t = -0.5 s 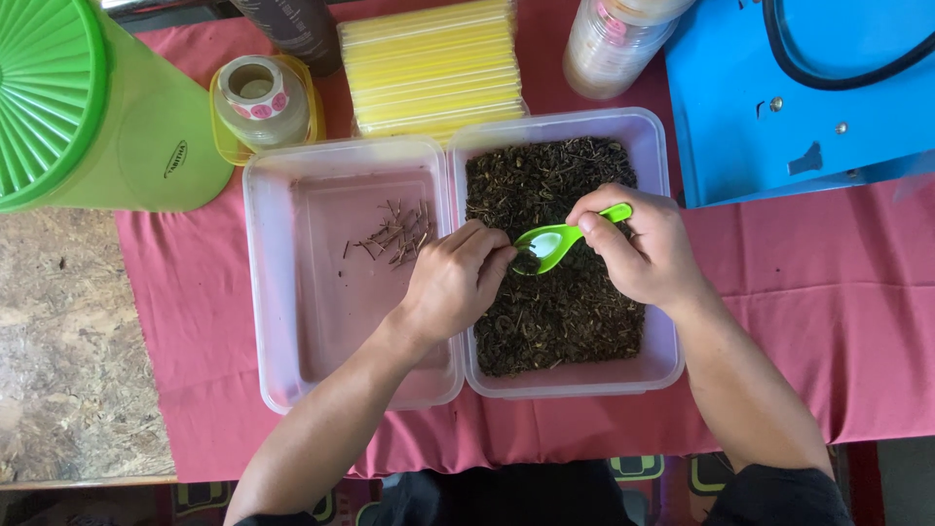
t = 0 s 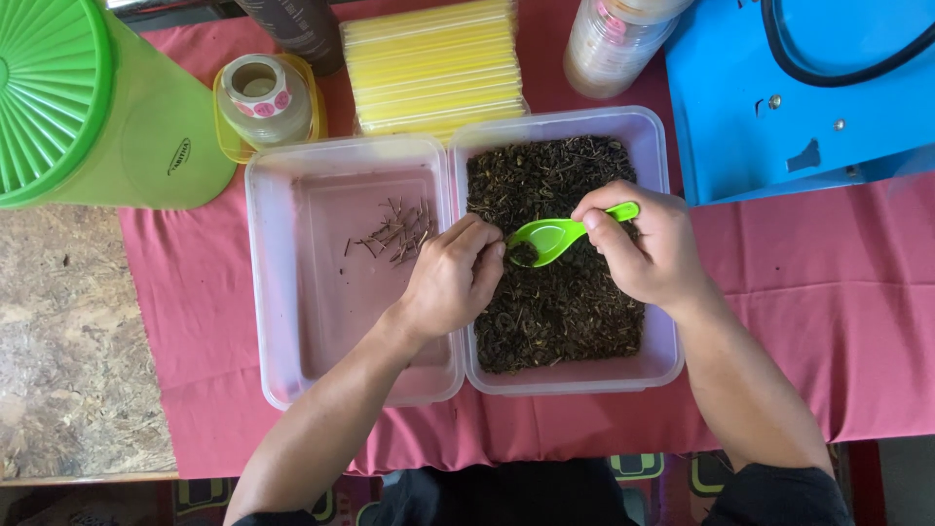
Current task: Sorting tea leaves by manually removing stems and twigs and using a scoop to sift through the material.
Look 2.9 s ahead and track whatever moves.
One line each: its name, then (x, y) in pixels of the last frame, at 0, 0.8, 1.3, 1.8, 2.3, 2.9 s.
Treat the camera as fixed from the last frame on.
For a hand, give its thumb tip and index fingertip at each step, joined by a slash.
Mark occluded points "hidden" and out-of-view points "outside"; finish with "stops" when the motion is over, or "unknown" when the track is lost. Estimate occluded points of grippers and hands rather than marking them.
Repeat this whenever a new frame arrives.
green plastic scoop: (564, 234) (574, 244) (542, 244) (516, 253) (534, 272) (569, 217)
left hand: (500, 244)/(500, 249) (490, 236)/(493, 244) (394, 245)/(395, 246) (345, 253)/(349, 254) (470, 261)/(466, 260) (483, 236)/(479, 235)
right hand: (590, 210)/(581, 222) (596, 220)/(588, 237) (570, 235)/(558, 237) (540, 248)/(528, 245) (551, 263)/(537, 265) (594, 224)/(583, 210)

